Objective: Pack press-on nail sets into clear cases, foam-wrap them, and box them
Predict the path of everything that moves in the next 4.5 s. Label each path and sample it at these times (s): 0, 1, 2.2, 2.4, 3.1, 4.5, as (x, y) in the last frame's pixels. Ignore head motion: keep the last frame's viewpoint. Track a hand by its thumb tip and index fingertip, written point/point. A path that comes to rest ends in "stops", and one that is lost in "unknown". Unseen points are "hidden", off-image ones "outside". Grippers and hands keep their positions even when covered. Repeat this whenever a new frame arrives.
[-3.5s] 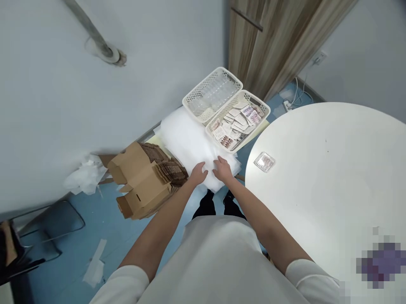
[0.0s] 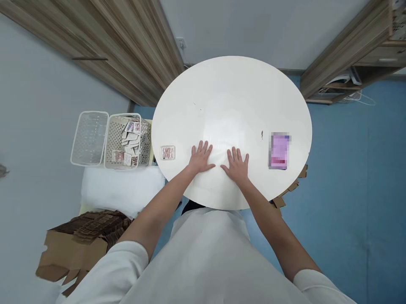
clear case of press-on nails: (167, 153) (175, 152) (221, 161) (220, 163) (220, 163) (217, 179)
white foam wrap sheet: (219, 139) (222, 148) (222, 148) (222, 148) (218, 156) (221, 156)
left hand: (215, 166)/(212, 146) (166, 160)/(167, 151) (212, 173)/(214, 161) (208, 185)/(212, 173) (201, 190)/(205, 190) (204, 189)/(211, 183)
right hand: (222, 165)/(228, 150) (179, 167)/(176, 154) (230, 180)/(226, 166) (222, 191)/(221, 182) (222, 203)/(222, 193) (217, 195)/(219, 186)

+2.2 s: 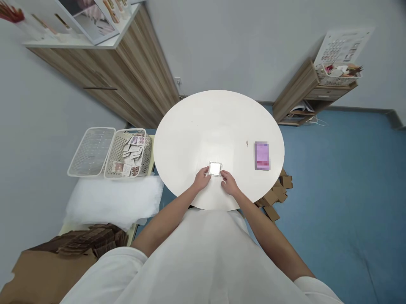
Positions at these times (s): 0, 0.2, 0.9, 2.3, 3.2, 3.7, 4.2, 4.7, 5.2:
clear case of press-on nails: (215, 169) (214, 171) (214, 171) (213, 186) (213, 183) (213, 181) hidden hidden hidden
white foam wrap sheet: (216, 156) (216, 156) (213, 163) (215, 164) (212, 160) (213, 163) (213, 164) (210, 177) (209, 176)
left hand: (208, 177)/(210, 167) (206, 188)/(208, 177) (199, 193)/(202, 193) (202, 192)/(208, 186) (203, 185)/(205, 184) (195, 178)/(195, 178) (205, 190)/(211, 179) (202, 198)/(204, 193) (192, 182)/(187, 186)
right hand: (224, 182)/(220, 170) (218, 193)/(216, 185) (218, 204)/(218, 194) (214, 197)/(215, 189) (214, 184)/(216, 188) (231, 176)/(232, 172) (216, 191)/(213, 181) (211, 199)/(210, 195) (218, 183)/(219, 186)

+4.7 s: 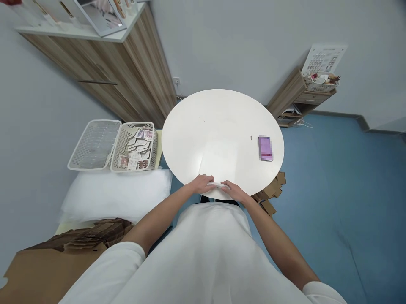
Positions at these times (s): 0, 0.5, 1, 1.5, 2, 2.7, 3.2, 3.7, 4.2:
white foam wrap sheet: (217, 170) (216, 169) (215, 169) (216, 174) (215, 166) (217, 167) (216, 178) (215, 172) (214, 170)
left hand: (215, 186)/(215, 182) (202, 173)/(197, 177) (210, 183)/(211, 169) (212, 189)/(214, 182) (205, 172)/(200, 175) (210, 182)/(213, 168) (210, 189)/(212, 185) (207, 176)/(206, 174) (199, 171)/(196, 166)
right hand: (223, 187)/(220, 185) (227, 173)/(227, 177) (219, 183)/(219, 175) (220, 191)/(219, 184) (226, 173)/(227, 173) (220, 185)/(220, 175) (218, 200)/(220, 190) (221, 173)/(223, 177) (230, 170)/(235, 164)

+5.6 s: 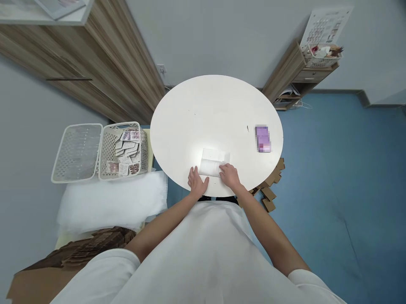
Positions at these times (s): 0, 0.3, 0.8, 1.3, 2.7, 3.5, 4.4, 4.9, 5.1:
white foam wrap sheet: (213, 165) (213, 165) (220, 164) (220, 162) (216, 172) (215, 170) (193, 158) (164, 143) (164, 142)
left hand: (207, 180)/(198, 168) (208, 175)/(197, 169) (216, 170)/(214, 168) (230, 184)/(225, 172) (211, 177)/(211, 172) (208, 173)/(205, 173) (187, 165)/(186, 163) (160, 151)/(158, 147) (161, 150)/(158, 145)
right hand: (223, 175)/(220, 171) (225, 174)/(221, 169) (224, 172)/(222, 165) (224, 166)/(222, 166) (217, 178)/(219, 174) (227, 177)/(229, 168) (200, 163)/(201, 160) (170, 150)/(171, 143) (169, 151)/(171, 141)

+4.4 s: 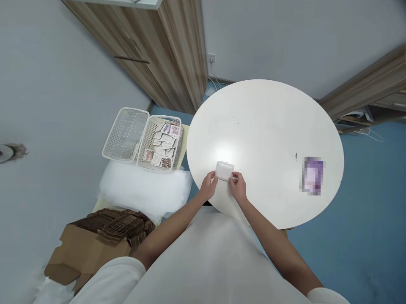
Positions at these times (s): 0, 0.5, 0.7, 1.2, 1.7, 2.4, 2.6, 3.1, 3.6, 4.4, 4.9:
white foam wrap sheet: (224, 171) (199, 145) stops
brown cardboard mailer box blank: (82, 255) (82, 255) (82, 255) (82, 255) (82, 255) (82, 255) (96, 258) (104, 249) (95, 255) (94, 256) (111, 244)
left hand: (216, 177)/(215, 172) (194, 153)/(192, 147) (195, 153)/(192, 145) (197, 160)/(190, 149) (193, 194)/(193, 184) (125, 244)/(122, 231) (107, 269)/(102, 259) (129, 270)/(117, 259) (112, 272)/(122, 267) (113, 289)/(121, 274) (82, 299)/(53, 302)
right hand: (231, 179)/(232, 175) (203, 155)/(206, 147) (202, 155)/(206, 145) (200, 162)/(209, 147) (214, 197)/(214, 188) (159, 223)/(158, 212) (122, 250)/(116, 239) (119, 240)/(120, 235) (99, 274)/(107, 259) (121, 247)/(107, 236) (117, 242)/(118, 223)

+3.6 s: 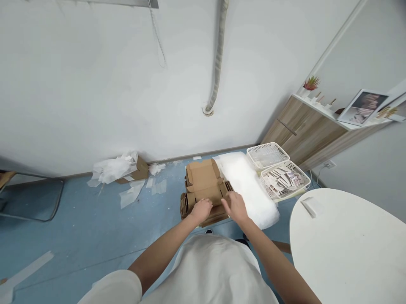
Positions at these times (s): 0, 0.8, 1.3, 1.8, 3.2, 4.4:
brown cardboard mailer box blank: (206, 186) (210, 186) (233, 194) (292, 228) outside (358, 301)
left hand: (211, 206)/(210, 210) (218, 216)/(222, 215) (209, 200)/(198, 185) (263, 215)/(267, 208) (339, 299)/(340, 278) (339, 303)/(361, 295)
right hand: (223, 200)/(224, 198) (236, 201)/(233, 187) (260, 200)/(260, 192) (335, 268)/(325, 258) outside outside

